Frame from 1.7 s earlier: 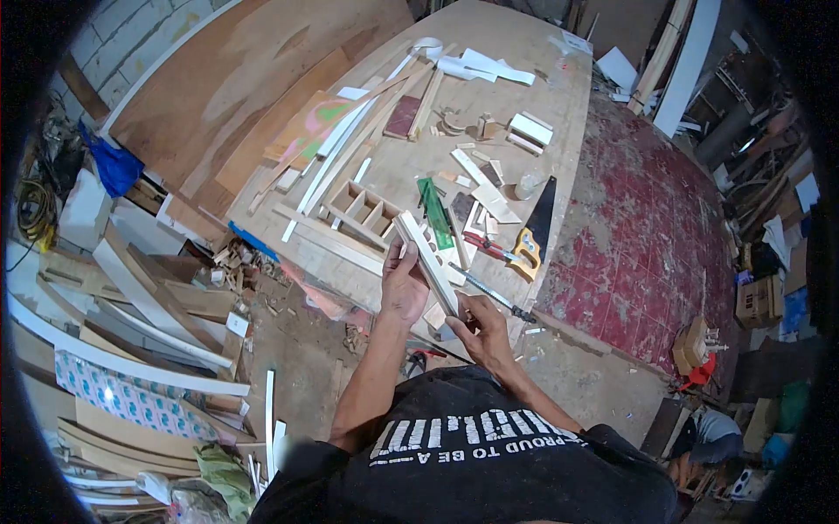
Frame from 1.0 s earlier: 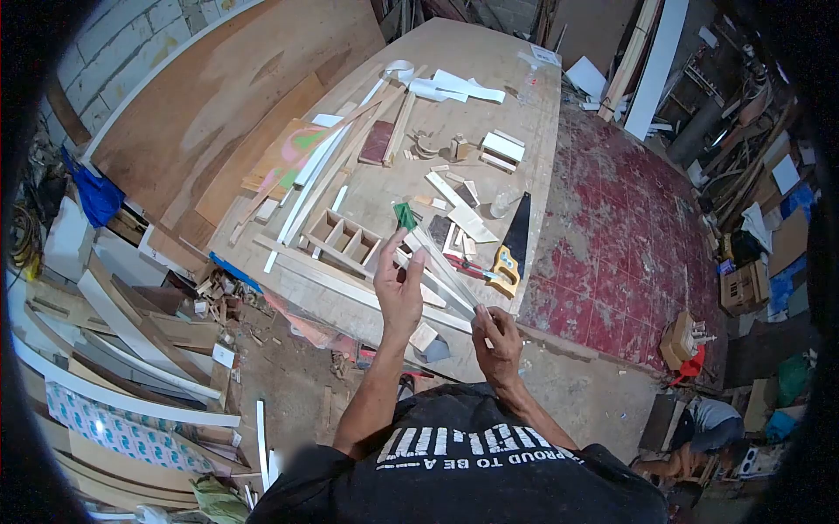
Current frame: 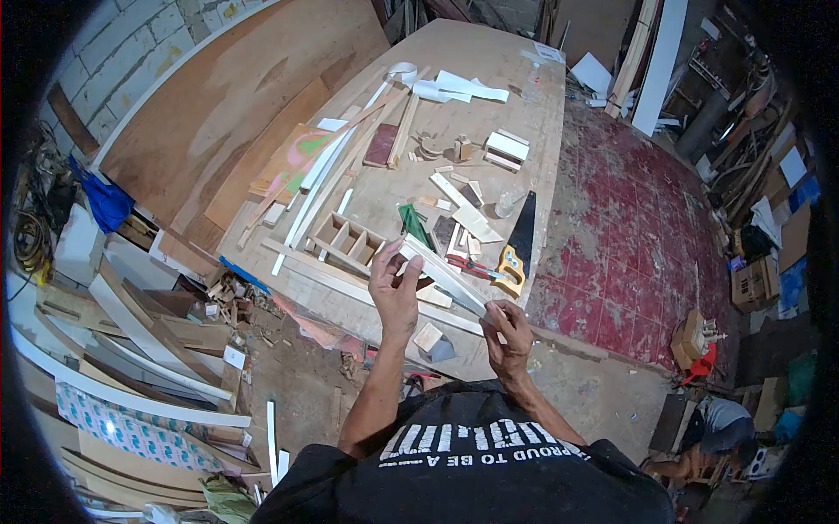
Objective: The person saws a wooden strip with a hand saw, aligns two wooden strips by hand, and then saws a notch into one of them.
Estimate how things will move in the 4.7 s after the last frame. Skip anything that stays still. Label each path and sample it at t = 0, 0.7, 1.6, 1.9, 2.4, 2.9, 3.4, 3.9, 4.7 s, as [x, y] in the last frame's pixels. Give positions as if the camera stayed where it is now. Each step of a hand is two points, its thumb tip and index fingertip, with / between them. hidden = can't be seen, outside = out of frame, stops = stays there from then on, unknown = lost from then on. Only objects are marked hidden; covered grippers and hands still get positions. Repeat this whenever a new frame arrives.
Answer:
pale wooden strip: [448, 275] [448, 288] [455, 293] [466, 294] [469, 290] [477, 294] [465, 315] [450, 367] [446, 360]
pale wooden strip: [443, 282] [444, 294] [452, 299] [463, 299] [466, 295] [472, 300] [462, 317] [449, 371] [443, 365]
left hand: [417, 259]/[402, 241] [404, 264]/[395, 252] [407, 268]/[393, 263] [415, 275]/[403, 275] [420, 277]/[406, 269] [444, 277]/[423, 255] [432, 296]/[423, 286] [419, 369]/[424, 358] [412, 356]/[420, 345]
right hand: [483, 322]/[488, 303] [483, 329]/[493, 313] [496, 336]/[506, 322] [503, 329]/[509, 319] [517, 323]/[515, 315] [515, 333]/[518, 312] [504, 341]/[500, 337] [483, 378]/[482, 373] [478, 380]/[479, 370]

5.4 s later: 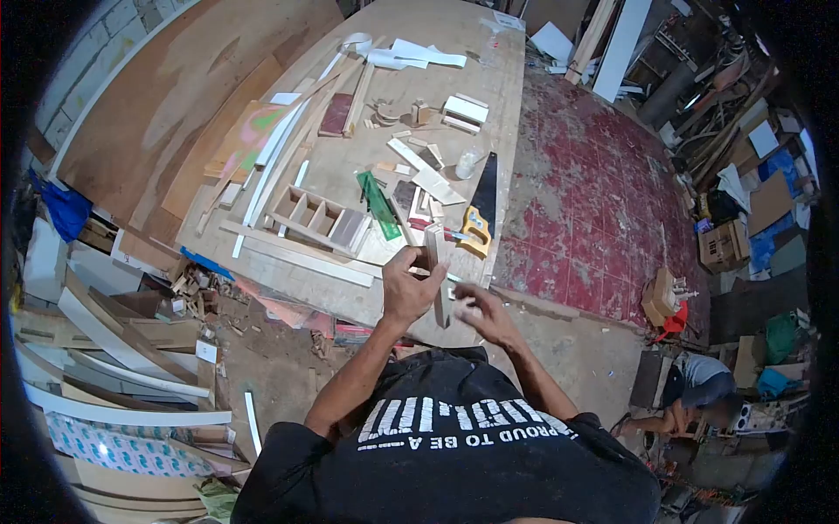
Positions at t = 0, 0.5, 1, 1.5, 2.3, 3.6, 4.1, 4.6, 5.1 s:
pale wooden strip: [440, 272] [457, 277] [454, 282] [464, 290] [458, 256] [458, 253] [443, 254] [426, 260] [422, 258]
pale wooden strip: [434, 274] [450, 277] [447, 282] [455, 291] [452, 261] [450, 259] [436, 260] [418, 266] [415, 262]
left hand: [444, 265]/[436, 259] [463, 264]/[451, 263] [459, 269]/[450, 263] [456, 266]/[462, 254] [435, 227]/[437, 232] [426, 230]/[429, 223] [424, 234]/[397, 200] [402, 236]/[385, 205] [395, 233]/[380, 213]
right hand: [459, 307]/[458, 291] [457, 243]/[467, 232] [454, 249]/[463, 234] [466, 267]/[463, 233] [477, 305]/[488, 287] [488, 309]/[502, 285] [472, 310]/[478, 290] [454, 319]/[461, 299] [450, 313]/[460, 296]

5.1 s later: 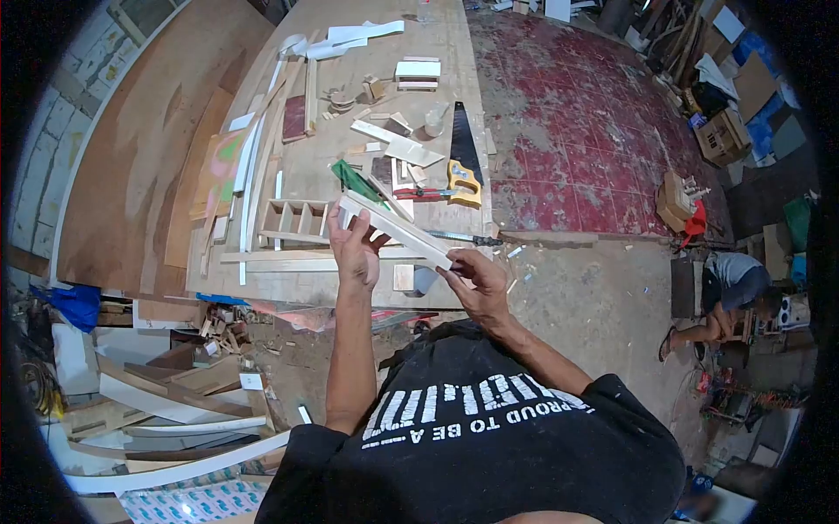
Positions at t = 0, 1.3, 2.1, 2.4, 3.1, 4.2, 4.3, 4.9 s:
pale wooden strip: [400, 227] [413, 262] [424, 281] [437, 287] [479, 266] [481, 265] [484, 263] [496, 255]
pale wooden strip: [395, 233] [408, 267] [418, 289] [431, 295] [369, 303] [384, 246] stops
thin-bladed hand saw with dark handle: [452, 236] [452, 236] [446, 231] [442, 255] [481, 248] [523, 265] [522, 255] [524, 251]
left hand: [365, 211]/[347, 197] [393, 243]/[388, 237] [405, 265]/[403, 261] [418, 273]/[419, 273] [365, 286]/[358, 283] [484, 279]/[480, 255] [490, 279]/[486, 252] [490, 270]/[493, 240]
right hand: [445, 274]/[449, 253] [441, 303]/[441, 293] [478, 241]/[477, 235] [468, 273]/[474, 271] [483, 281]/[482, 274] [522, 298]/[518, 293] [523, 296]/[520, 292] [518, 286]/[519, 283]

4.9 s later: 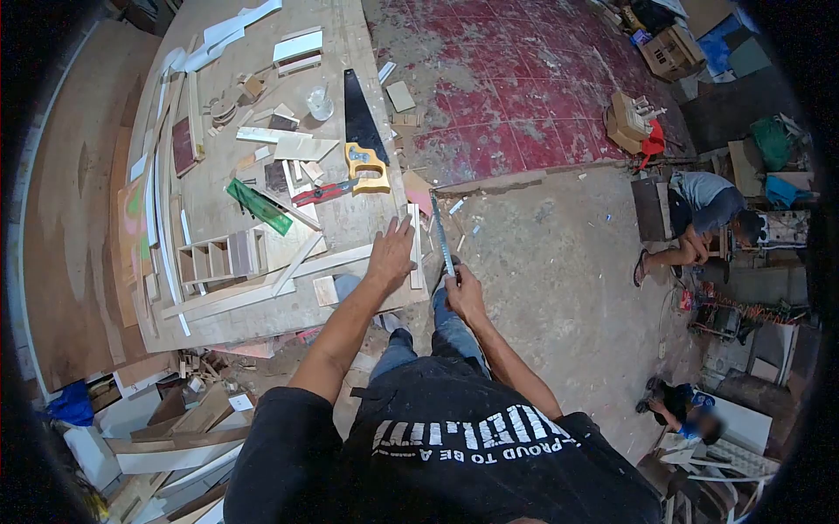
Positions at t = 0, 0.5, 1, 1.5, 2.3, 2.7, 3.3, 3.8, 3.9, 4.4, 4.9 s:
thin-bladed hand saw with dark handle: [443, 242] [425, 237] [419, 244] [417, 240] [414, 231] stops
left hand: [413, 264]/[409, 230] [413, 268]/[406, 212] [414, 269]/[403, 209] unknown
right hand: [449, 276]/[451, 269] [435, 279]/[437, 252] [426, 278]/[430, 252] [428, 280]/[430, 251] [420, 266]/[422, 245] [416, 254]/[420, 245] [419, 250]/[421, 236] [411, 244]/[413, 229] [411, 244]/[413, 230] [412, 251]/[414, 236] [412, 253]/[411, 236]

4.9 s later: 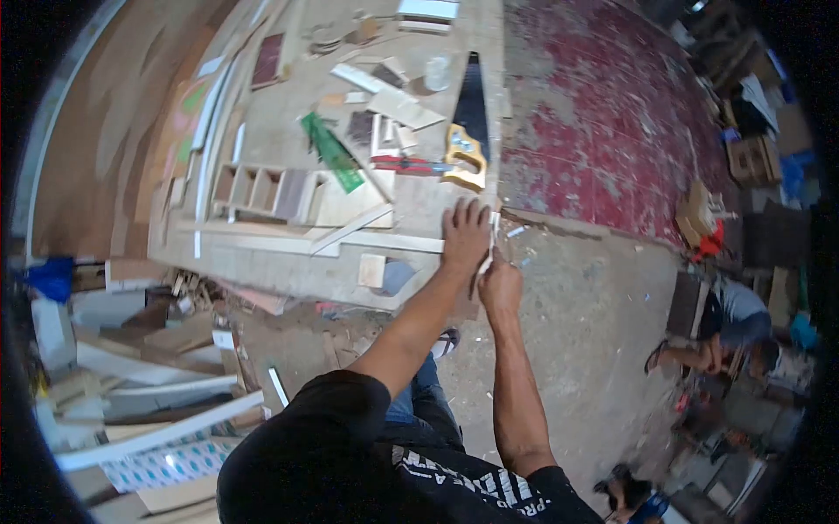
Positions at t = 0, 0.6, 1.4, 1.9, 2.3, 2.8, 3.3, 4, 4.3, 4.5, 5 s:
thin-bladed hand saw with dark handle: [497, 242] [499, 263] [495, 271] [495, 253] [494, 236] [493, 263] [493, 264] [493, 272] [491, 276] [495, 238] [491, 274]
right hand: [487, 268]/[491, 249] [495, 295]/[499, 273] [488, 301]/[498, 279] [485, 287]/[497, 266] [486, 271]/[493, 250] [485, 294]/[494, 272] [484, 295]/[494, 272] [486, 304]/[497, 282] [482, 311]/[493, 287] [486, 272]/[495, 249] [484, 305]/[493, 283]

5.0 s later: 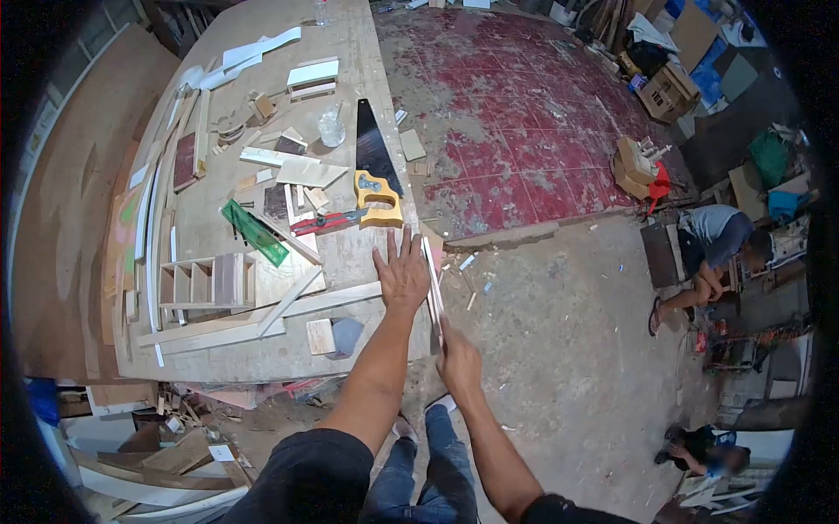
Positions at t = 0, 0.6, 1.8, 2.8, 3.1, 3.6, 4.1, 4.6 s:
thin-bladed hand saw with dark handle: [437, 299] [429, 260] [437, 291] [434, 280] [429, 259] [440, 303] [430, 264] [430, 268]
right hand: [442, 332]/[443, 307] [436, 306]/[435, 276] [441, 320]/[441, 297] [436, 306]/[436, 286] [433, 297]/[434, 274] [445, 337]/[446, 312] [435, 298]/[438, 278] [435, 290]/[438, 282]

